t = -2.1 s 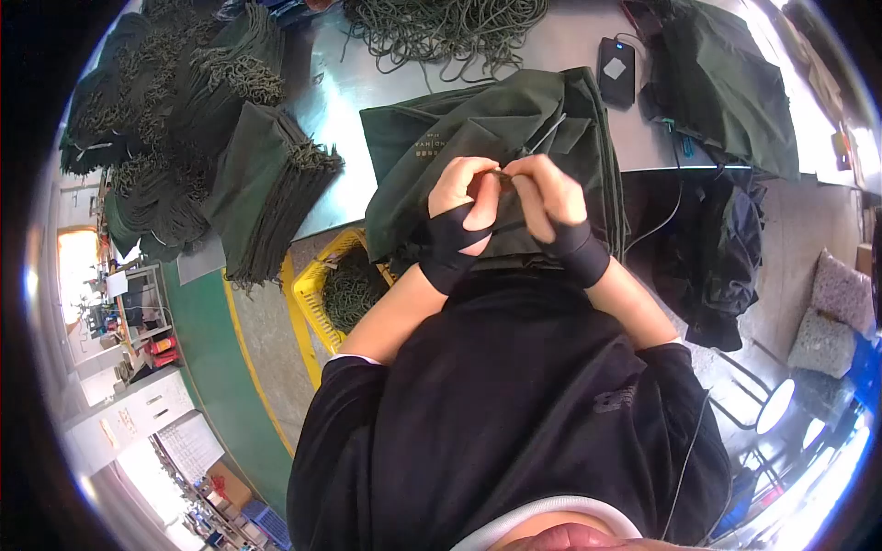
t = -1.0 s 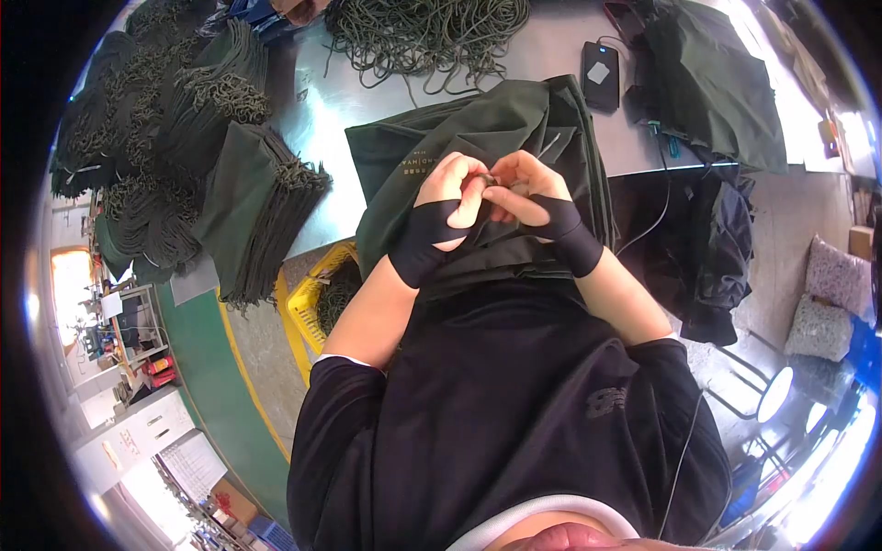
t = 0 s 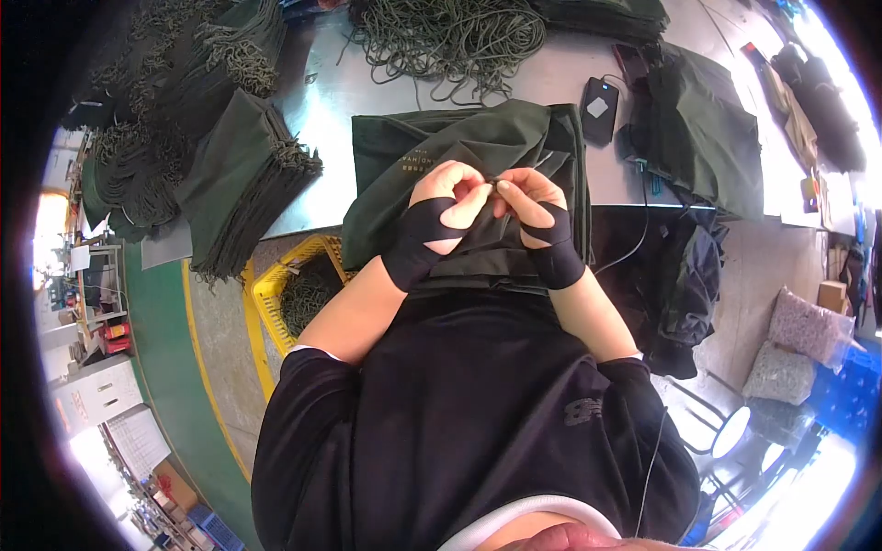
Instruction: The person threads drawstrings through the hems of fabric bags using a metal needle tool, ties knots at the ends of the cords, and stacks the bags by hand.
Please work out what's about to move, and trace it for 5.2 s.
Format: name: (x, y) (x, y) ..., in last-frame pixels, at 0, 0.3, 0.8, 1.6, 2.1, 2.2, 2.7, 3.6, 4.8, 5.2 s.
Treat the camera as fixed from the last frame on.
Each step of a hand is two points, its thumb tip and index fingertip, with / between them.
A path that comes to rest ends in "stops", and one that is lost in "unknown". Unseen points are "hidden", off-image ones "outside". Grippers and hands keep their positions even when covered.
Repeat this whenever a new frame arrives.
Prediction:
dark green fabric bag: (462, 149) (461, 149) (460, 146) (445, 152) (537, 31) (534, 31) outside stops
dark green fabric bag: hidden hidden hidden hidden (504, 226) (504, 226) (453, 152) (457, 177) (466, 144) (466, 144)
long metal threading needle: (543, 161) (542, 161) (547, 161) (664, 140) (696, 241) (689, 238) (623, 249) (657, 218) (521, 91) (519, 90)
green drawstring cord: (493, 186) (491, 183) (496, 185) (520, 192) hidden hidden hidden hidden hidden hidden
left hand: (482, 190)/(480, 187) (485, 185)/(488, 187) (491, 189)/(493, 177) (514, 211)/(505, 204) unknown
right hand: (503, 185)/(498, 181) (499, 184)/(494, 181) (509, 190)/(505, 184) (716, 135)/(707, 130) (582, 134)/(651, 111) (575, 126)/(638, 104) (560, 187)/(561, 146) (620, 239)/(608, 221) (520, 98)/(515, 114) (518, 97)/(513, 114)

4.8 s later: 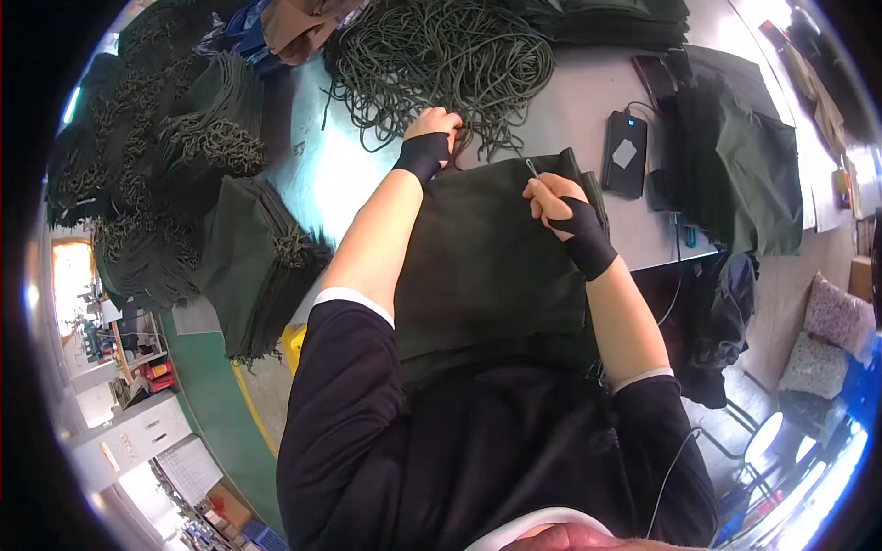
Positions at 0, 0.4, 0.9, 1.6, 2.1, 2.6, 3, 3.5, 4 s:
dark green fabric bag: (489, 255) (489, 255) (489, 255) (489, 255) (489, 255) (489, 255) (489, 255) (489, 255) (471, 272)
long metal threading needle: (533, 171) (531, 171) (529, 168) (527, 166) (535, 256) (504, 336) (540, 382) (494, 336) hidden
green drawstring cord: hidden hidden hidden (437, 122) (425, 276) (408, 311) (408, 317) (426, 316) (612, 312)
left hand: (455, 130)/(458, 125) (440, 127)/(449, 119) (445, 127)/(446, 123) (440, 92)/(437, 89) (431, 338)/(440, 323) (475, 344)/(486, 338) (488, 348)/(498, 334) (491, 353)/(484, 358) (487, 369)/(504, 360)
right hand: (533, 182)/(529, 199) (531, 182)/(527, 200) (528, 179)/(523, 195) (528, 176)/(523, 193) (550, 274)/(531, 265) (516, 351)/(514, 346) (508, 359)/(508, 357) (506, 340)/(490, 338) (788, 345)/(797, 343)

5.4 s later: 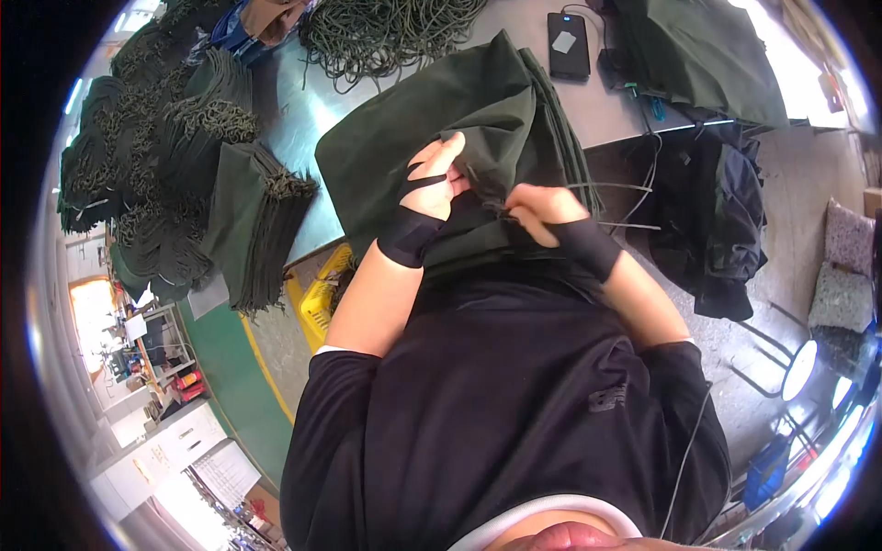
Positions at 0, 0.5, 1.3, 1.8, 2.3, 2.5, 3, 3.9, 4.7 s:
dark green fabric bag: (434, 131) (430, 142) (423, 154) (430, 187) (418, 194) (420, 188) (418, 194) (422, 194) (433, 184)
long metal threading needle: (613, 225) (623, 243) (522, 199) hidden hidden hidden (530, 263) (531, 263) (546, 256)
green drawstring cord: (606, 186) (617, 202) (502, 190) hidden hidden hidden (332, 281) (331, 269) (341, 264)
left hand: (456, 137)/(471, 140) (474, 174)/(477, 186) (427, 165)/(438, 177) (528, 241)/(544, 233) (454, 271)/(469, 265) (368, 272)/(401, 256) (338, 271)/(360, 255) (336, 265)/(358, 250) (344, 252)/(366, 240)
right hand: (517, 211)/(511, 206) (533, 198)/(534, 198) (574, 213)/(557, 190) (528, 256)/(493, 215) (478, 265)/(433, 259) (488, 262)/(456, 255) (490, 271)/(450, 268) (484, 272)/(446, 269) (492, 272)/(455, 263)

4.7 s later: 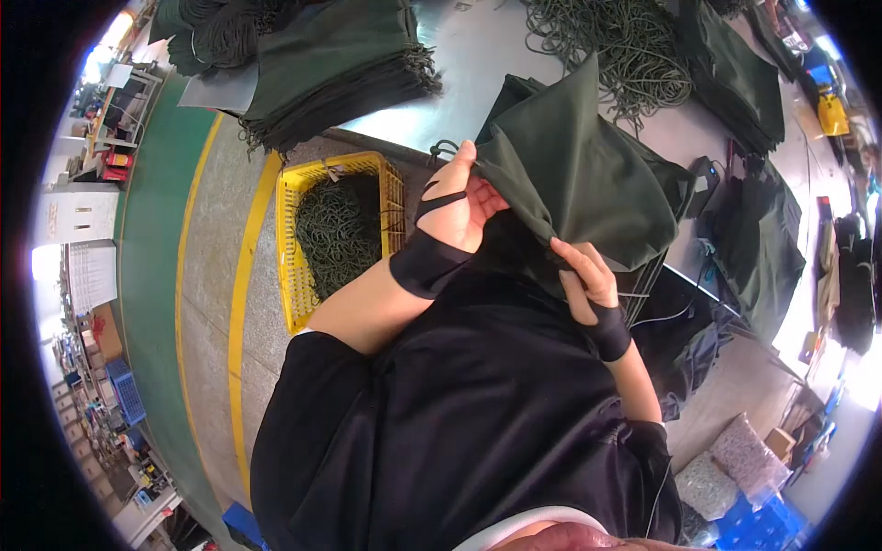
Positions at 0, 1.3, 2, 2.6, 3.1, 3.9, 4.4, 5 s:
dark green fabric bag: (579, 168) (598, 77) (585, 112) (596, 115) (582, 118) (571, 127) (535, 126) (553, 116)
long metal threading needle: (631, 295) hidden (631, 218) (665, 297) (649, 294) hidden hidden hidden
green drawstring cord: (444, 149) (697, 187) (632, 203) (635, 205) (602, 203) (512, 130) (441, 87) (432, 116)
left hand: (464, 142)/(492, 153) (547, 105)/(571, 92) (599, 208)/(591, 201) (603, 183)/(596, 188) (594, 196)/(588, 204) (602, 225)/(593, 237) (526, 168)/(532, 174) (544, 171)/(549, 165)
right hand: (566, 272)/(554, 242) (814, 297)/(801, 283) (635, 230)/(633, 219) (623, 225)/(629, 210) (607, 219)/(611, 206) (605, 261)/(612, 234) (563, 235)/(552, 201) (585, 249)/(567, 216)

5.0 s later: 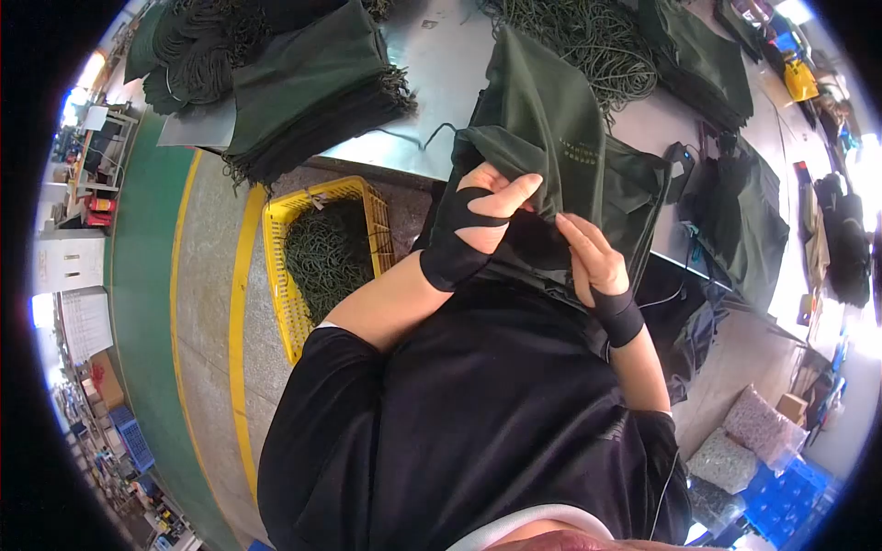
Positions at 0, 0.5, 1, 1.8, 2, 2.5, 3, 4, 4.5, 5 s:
dark green fabric bag: (537, 127) (551, 153) (553, 152) (552, 153) (553, 153) (560, 151) (588, 180) (571, 214) (573, 220) (578, 220)
long metal threading needle: hidden hidden hidden hidden hidden (501, 99) (650, 136) (608, 168) (621, 179) (608, 173)
green drawstring cord: (425, 138) (410, 149) (417, 147) (422, 146) (423, 146) (433, 152) (654, 134) (588, 170) (598, 175) (606, 195)
left hand: (536, 179)/(539, 173) (466, 133)/(503, 142) (469, 133)/(502, 138) (471, 135)/(500, 140) (484, 135)/(510, 144) (536, 128)/(537, 127) (520, 172)/(523, 149) (569, 186)/(559, 192) (574, 190)/(558, 198) (565, 192)/(561, 198)
right hand: (581, 248)/(561, 219) (589, 259)/(572, 236) (582, 261)/(568, 236) (574, 267)/(562, 237) (577, 264)/(566, 239) (536, 235)/(528, 209) (686, 136)/(674, 129) (654, 179)/(666, 165) (654, 177)/(650, 181) (656, 192)/(652, 197)

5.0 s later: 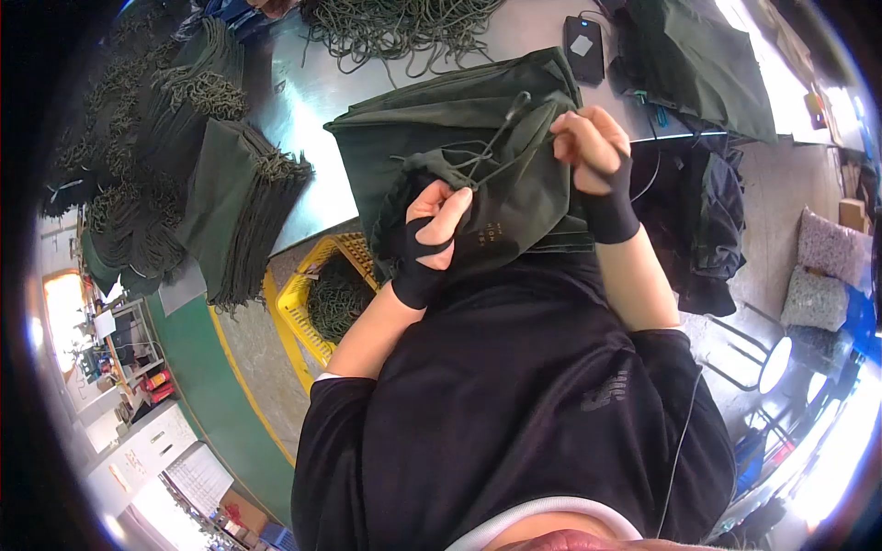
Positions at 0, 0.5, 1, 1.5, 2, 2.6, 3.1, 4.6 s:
dark green fabric bag: (496, 207) (473, 223) (470, 219) (481, 221) (478, 224) (469, 223) (470, 228) (474, 239)
long metal threading needle: (496, 138) (416, 151) (411, 151) (409, 111) (411, 125) (407, 114) (409, 125) (402, 127)
green drawstring cord: (507, 163) (439, 175) (448, 171) (470, 126) (464, 143) (451, 146) (453, 158) (471, 172)
left hand: (464, 190)/(465, 199) (425, 200)/(437, 209) (427, 202)/(433, 214) (430, 113)/(452, 107) (433, 137)/(453, 153) (418, 128)/(435, 125) (442, 141)/(460, 135) (450, 178)/(450, 164)
right hand: (563, 117)/(563, 125) (451, 150)/(456, 150) (472, 144)/(476, 139) (476, 174)/(495, 172) (471, 179)/(489, 179) (466, 183)/(485, 185) (468, 182)/(486, 182) (517, 225)/(512, 228)

